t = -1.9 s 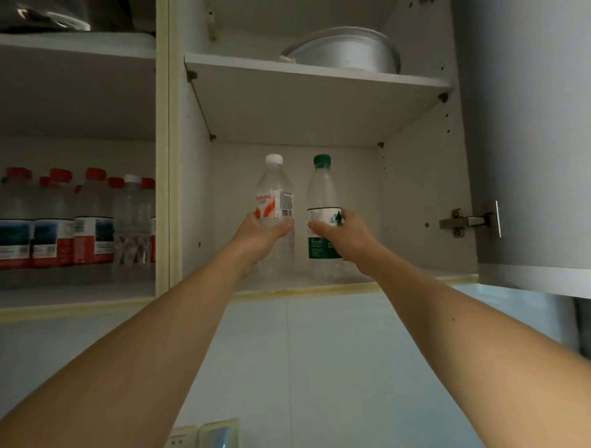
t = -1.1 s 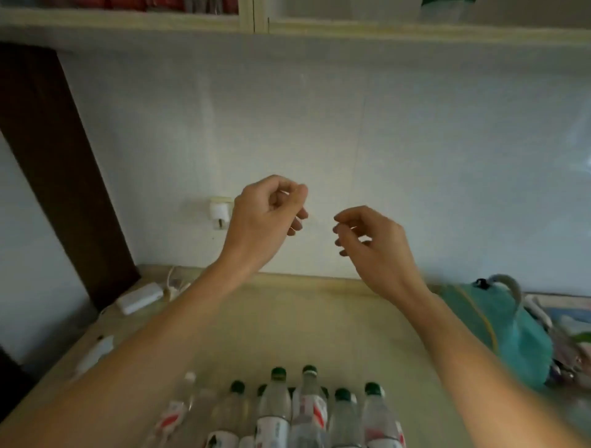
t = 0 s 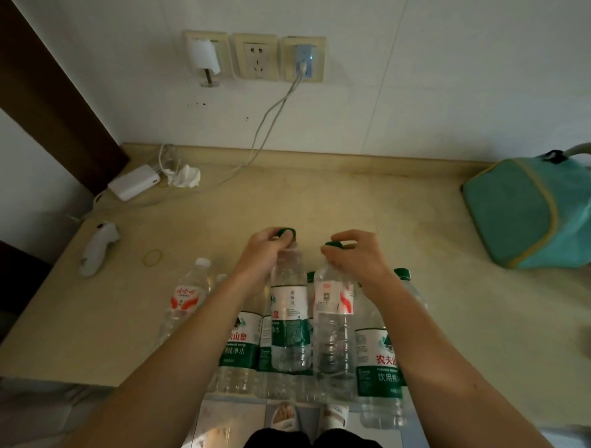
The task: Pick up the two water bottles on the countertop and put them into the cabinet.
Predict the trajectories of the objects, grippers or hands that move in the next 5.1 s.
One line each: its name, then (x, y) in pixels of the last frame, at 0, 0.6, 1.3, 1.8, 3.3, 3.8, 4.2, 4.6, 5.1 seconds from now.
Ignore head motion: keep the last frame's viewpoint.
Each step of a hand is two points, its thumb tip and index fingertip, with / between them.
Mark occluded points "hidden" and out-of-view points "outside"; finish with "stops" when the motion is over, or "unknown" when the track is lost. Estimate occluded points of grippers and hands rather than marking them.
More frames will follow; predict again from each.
green-label bottle with yellowish neck: (290, 305) (295, 213) (290, 214) (289, 209) hidden hidden hidden hidden hidden
green-capped bottle with red and white label: (334, 319) (352, 217) (352, 219) (355, 221) hidden hidden hidden hidden hidden
left hand: (290, 234)/(294, 233) (297, 197)/(289, 176) (308, 225)/(281, 197) (309, 229)/(285, 204) unknown
right hand: (322, 249)/(332, 238) (342, 196)/(355, 174) (328, 233)/(359, 201) (334, 240)/(358, 216) unknown

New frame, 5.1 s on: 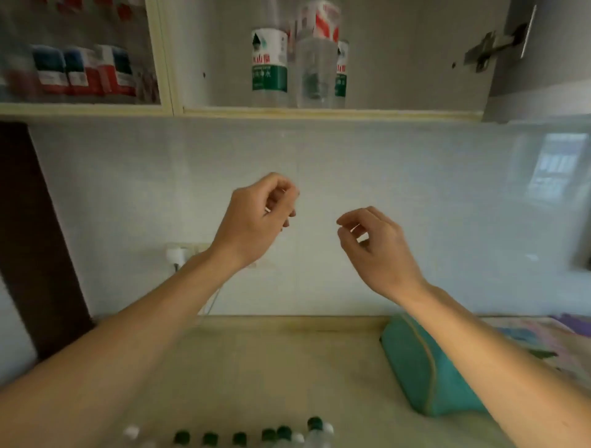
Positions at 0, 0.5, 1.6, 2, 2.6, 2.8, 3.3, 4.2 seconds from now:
green-capped bottle with green label: (284, 438) (284, 438) (244, 398) (243, 376) (254, 370) (256, 377) (250, 382) (141, 58)
green-capped bottle with green label: (317, 434) (317, 434) (279, 405) (273, 377) (288, 370) (294, 381) (294, 382) (271, 37)
left hand: (292, 189)/(295, 197) (284, 417)/(279, 415) (264, 351)/(268, 342) (259, 362)/(260, 343) (262, 382)/(258, 357) (268, 407)/(251, 373) (268, 412)/(250, 387) (212, 113)/(181, 69)
right hand: (344, 230)/(337, 225) (320, 417)/(321, 408) (309, 369)/(321, 359) (296, 370)/(302, 354) (291, 384)/(304, 366) (286, 416)/(300, 391) (284, 411)/(302, 391) (275, 117)/(318, 82)

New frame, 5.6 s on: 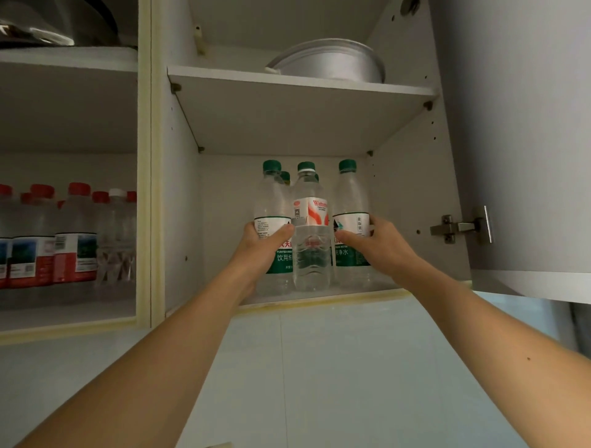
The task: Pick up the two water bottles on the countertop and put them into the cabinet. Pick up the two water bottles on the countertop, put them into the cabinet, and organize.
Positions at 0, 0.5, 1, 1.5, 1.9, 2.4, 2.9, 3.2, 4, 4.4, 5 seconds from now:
green-capped bottle with green label: (273, 229) (299, 228) (314, 228) stops
green-capped bottle with green label: (352, 226) (366, 226) (377, 226) (379, 224) (379, 224) hidden hidden hidden hidden hidden hidden
left hand: (289, 223)/(271, 222) (316, 222)/(290, 222) (335, 226)/(297, 220) (325, 217)/(310, 213) (319, 330)/(317, 336) outside outside outside outside outside outside
right hand: (337, 231)/(349, 223) (351, 231)/(365, 221) (362, 232)/(376, 224) (392, 243)/(395, 242) (370, 362)/(363, 366) outside outside outside outside outside outside

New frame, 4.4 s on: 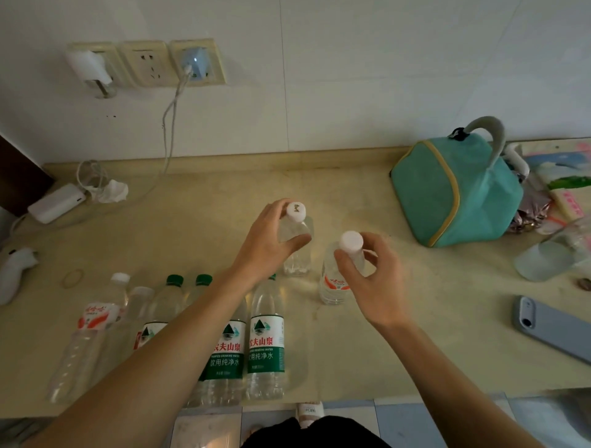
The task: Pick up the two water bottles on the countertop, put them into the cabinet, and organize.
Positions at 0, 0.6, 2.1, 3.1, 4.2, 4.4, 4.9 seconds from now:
left hand: (311, 236)/(297, 205) (310, 262)/(295, 236) unknown
right hand: (338, 251)/(350, 238) (320, 296)/(337, 266) unknown

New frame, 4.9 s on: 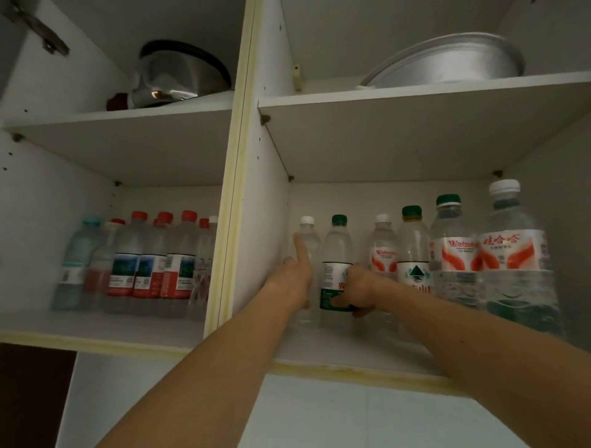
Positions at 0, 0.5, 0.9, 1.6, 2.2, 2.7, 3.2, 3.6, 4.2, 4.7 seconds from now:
white-capped bottle with red and white label: (383, 260) (383, 260) (383, 260) (383, 260) (383, 260) (383, 260) (386, 273) (388, 276) (379, 274) (363, 275)
green-label bottle with yellowish neck: (416, 268) (416, 268) (416, 268) (416, 268) (416, 268) (416, 268) (416, 268) (416, 268) (412, 275) (395, 276)
green-capped bottle with green label: (337, 273) (331, 275) (324, 272) (324, 274) (329, 273) stops
clear unlabeled bottle with white cap: (307, 270) (302, 273) (299, 270) (298, 271) (296, 265) stops
left hand: (310, 307)/(298, 236) (303, 308)/(314, 233) (294, 301)/(306, 229) (307, 277)/(302, 234) (364, 262)/(347, 244) (383, 254)/(356, 231) (400, 270)/(364, 218) (400, 270)/(382, 229) (398, 271)/(382, 232) (379, 274)/(377, 224)
right hand: (330, 302)/(341, 284) (324, 301)/(342, 280) (317, 302)/(334, 273) (325, 304)/(329, 289) (395, 316)/(377, 280) (424, 324)/(414, 293) (446, 327)/(436, 289) (474, 331)/(469, 293) (410, 275)/(428, 245) (389, 290)/(406, 265)

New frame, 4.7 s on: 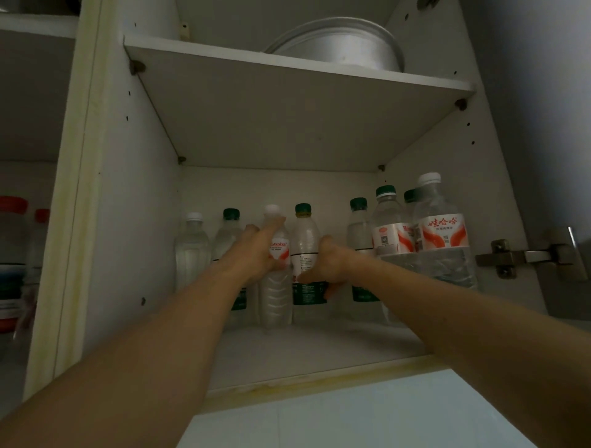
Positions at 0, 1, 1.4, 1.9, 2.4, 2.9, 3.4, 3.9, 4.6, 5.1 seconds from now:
green-capped bottle with green label: (361, 254) (361, 254) (361, 254) (361, 254) (361, 254) (361, 254) (361, 254) (361, 254) (364, 261) (333, 263)
green-label bottle with yellowish neck: (307, 265) (294, 268) (299, 260) stops
green-capped bottle with red and white label: (394, 252) (394, 252) (394, 252) (394, 252) (396, 256) (384, 256) (253, 264) (220, 270) (219, 264) (219, 264)
white-capped bottle with red and white label: (442, 246) (442, 246) (442, 246) (442, 246) (462, 249) (475, 248) (474, 250) (474, 251) (473, 249) (396, 252)
left hand: (288, 264)/(283, 213) (272, 291)/(271, 223) (267, 231)/(254, 194) (300, 208)/(290, 181) (400, 237)/(363, 198) (397, 236)/(368, 207) (273, 244)/(250, 214) (266, 233)/(241, 187) (384, 262)/(346, 202) (351, 261)/(331, 201)
right hand: (298, 280)/(312, 253) (288, 291)/(298, 261) (296, 261)/(306, 247) (392, 192)/(404, 154) (407, 234)/(425, 201) (416, 235)/(429, 205) (421, 237)/(429, 209) (418, 237)/(429, 211) (416, 231)/(425, 202) (358, 233)/(370, 201)

